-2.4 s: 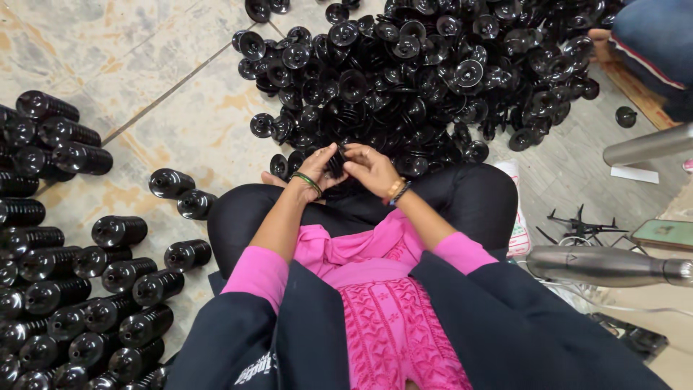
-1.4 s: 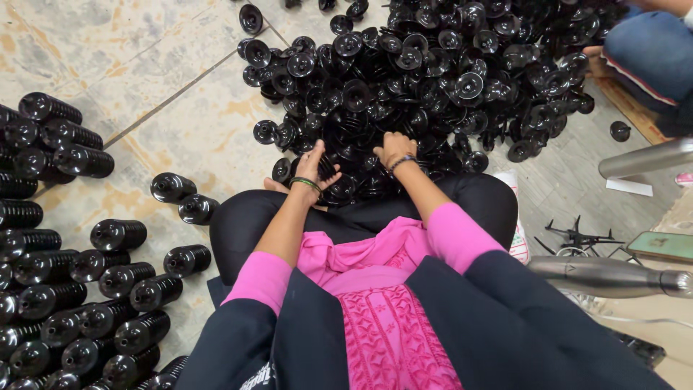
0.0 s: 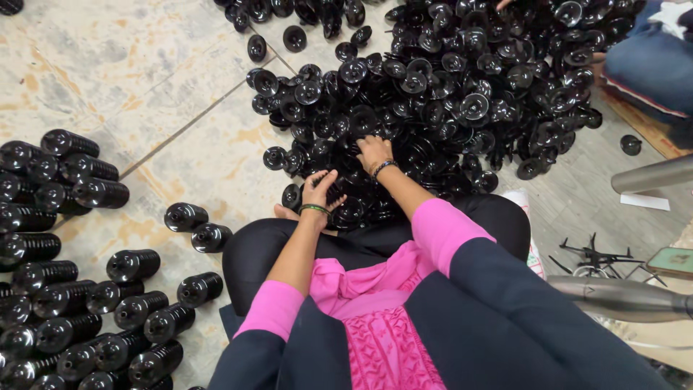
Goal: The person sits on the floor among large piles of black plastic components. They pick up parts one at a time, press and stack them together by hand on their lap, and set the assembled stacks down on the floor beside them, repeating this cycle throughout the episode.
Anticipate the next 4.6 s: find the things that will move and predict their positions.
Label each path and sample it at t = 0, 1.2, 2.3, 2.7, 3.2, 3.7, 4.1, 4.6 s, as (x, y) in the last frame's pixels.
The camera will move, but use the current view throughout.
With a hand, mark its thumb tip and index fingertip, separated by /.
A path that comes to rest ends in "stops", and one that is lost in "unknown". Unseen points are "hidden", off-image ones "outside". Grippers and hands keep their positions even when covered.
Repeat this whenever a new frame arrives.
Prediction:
ribbed stack of black plastic discs: (330, 188) (328, 184) (353, 192) (336, 179) (338, 181) (354, 188) stops
left hand: (333, 171)/(325, 171) (337, 173)/(325, 168) (358, 191)/(352, 177) (338, 171)/(326, 165) (321, 162)/(331, 170) (339, 169)/(343, 176) (346, 169)/(348, 174) (336, 169)/(347, 172)
right hand: (355, 153)/(356, 137) (356, 158)/(359, 148) (380, 186)/(375, 182) (401, 159)/(400, 153) (382, 162)/(385, 150) (372, 184)/(368, 172) (369, 188)/(368, 181) (364, 188)/(369, 178)

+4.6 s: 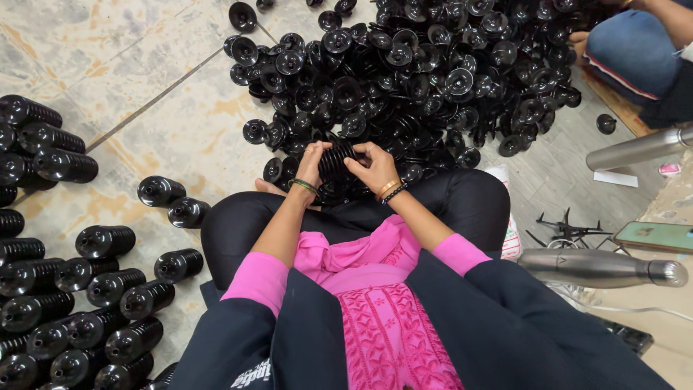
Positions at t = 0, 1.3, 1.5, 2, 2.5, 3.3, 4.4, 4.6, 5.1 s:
ribbed stack of black plastic discs: (338, 161) (296, 192) (152, 280) (128, 318) (130, 313) hidden hidden hidden hidden
left hand: (319, 140)/(331, 143) (312, 210)/(280, 175) (184, 269)/(134, 279) (148, 292)/(107, 337) (210, 257)/(188, 241) (245, 210)/(251, 187) (298, 173)/(281, 161) (325, 163)/(316, 140) (342, 136)/(334, 132)
right hand: (347, 159)/(353, 149) (339, 198)/(342, 150) (336, 185)/(337, 148) (316, 200)/(308, 169) (331, 200)/(322, 174) (338, 186)/(333, 168) (260, 132)/(242, 116) (319, 122)/(316, 118) (389, 150)/(395, 113)

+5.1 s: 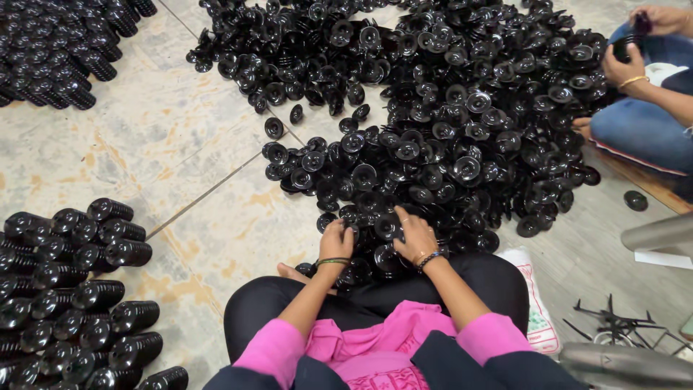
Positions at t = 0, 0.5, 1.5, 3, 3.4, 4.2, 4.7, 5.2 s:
ribbed stack of black plastic discs: (349, 230) (354, 285) (344, 247) (349, 261) (353, 262) (351, 247) (346, 241) (346, 243)
left hand: (350, 227)/(344, 223) (341, 262)/(359, 269) (338, 227)/(344, 231) (348, 242)/(352, 240) (352, 250)/(355, 244) (348, 233)/(350, 232) (350, 237)/(345, 229) (345, 231)/(345, 229)
right hand: (394, 240)/(397, 207) (355, 298)/(352, 276) (349, 241)/(349, 228) (379, 248)/(384, 246) (365, 260)/(360, 250) (367, 243)/(369, 235) (365, 226)/(366, 216) (360, 240)/(364, 231)

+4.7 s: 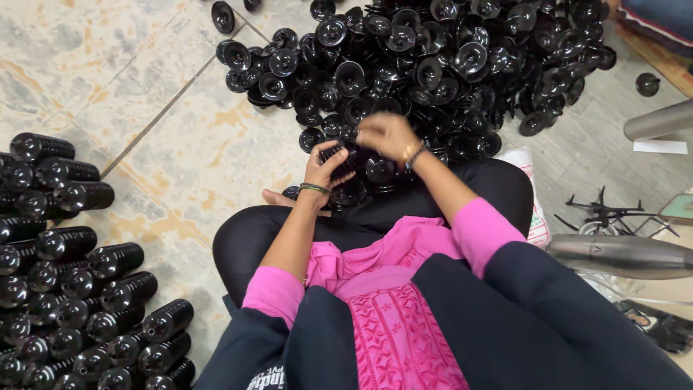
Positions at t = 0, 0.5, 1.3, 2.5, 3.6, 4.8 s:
ribbed stack of black plastic discs: (338, 159) (338, 161) (331, 163) (331, 164) (335, 160) (180, 178)
left hand: (342, 154)/(335, 145) (335, 147)/(334, 145) (335, 151)/(324, 146) (336, 153)/(327, 149) (337, 149)/(330, 143) (213, 177)/(182, 169)
right hand: (359, 140)/(359, 128) (355, 157)/(358, 146) (377, 156)/(379, 137) (380, 158)/(379, 150) (365, 130)/(364, 131) (389, 135)/(390, 120)

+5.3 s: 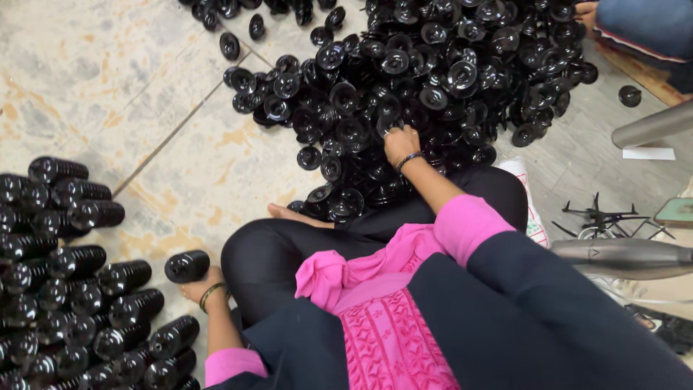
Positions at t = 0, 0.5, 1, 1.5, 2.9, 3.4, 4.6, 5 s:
ribbed stack of black plastic discs: hidden hidden (352, 196) (353, 196) (329, 182) (353, 176) (331, 172) (290, 165)
left hand: (208, 256)/(173, 269) (251, 222)/(240, 216) (342, 170)/(352, 176) (344, 169)/(359, 175) (325, 160)/(324, 163) (339, 161)/(345, 163) (344, 168)/(327, 156) (283, 152)/(276, 160)
right hand: (388, 138)/(389, 137) (386, 131)/(389, 110) (354, 207)/(356, 194) (358, 193)/(354, 191) (342, 166)/(343, 159) (372, 159)/(369, 167) (345, 163)/(341, 166) (311, 160)/(314, 152)

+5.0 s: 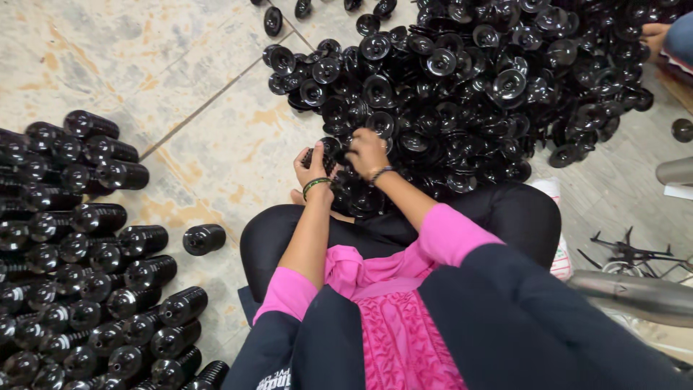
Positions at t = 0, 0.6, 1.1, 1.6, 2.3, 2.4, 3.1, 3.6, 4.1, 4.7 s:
ribbed stack of black plastic discs: (323, 155) (367, 169) (347, 162) (368, 172) (349, 161) (356, 165) (372, 164) (358, 160) (373, 167) (353, 161)
left hand: (318, 141)/(308, 147) (383, 176)/(375, 158) (351, 146)/(343, 147) (374, 162)/(367, 156) (355, 149)/(339, 149) (362, 151)/(348, 148) (387, 171)/(372, 152) (363, 152)/(353, 146) (385, 178)/(371, 156) (358, 149)/(344, 148)
right hand: (344, 153)/(349, 145) (387, 173)/(382, 171) (377, 122)/(382, 114) (387, 173)/(382, 161) (380, 139)/(385, 137) (391, 142)/(398, 141) (387, 156)/(385, 166) (392, 143)/(397, 140) (397, 171)/(392, 164) (389, 132)/(389, 133)

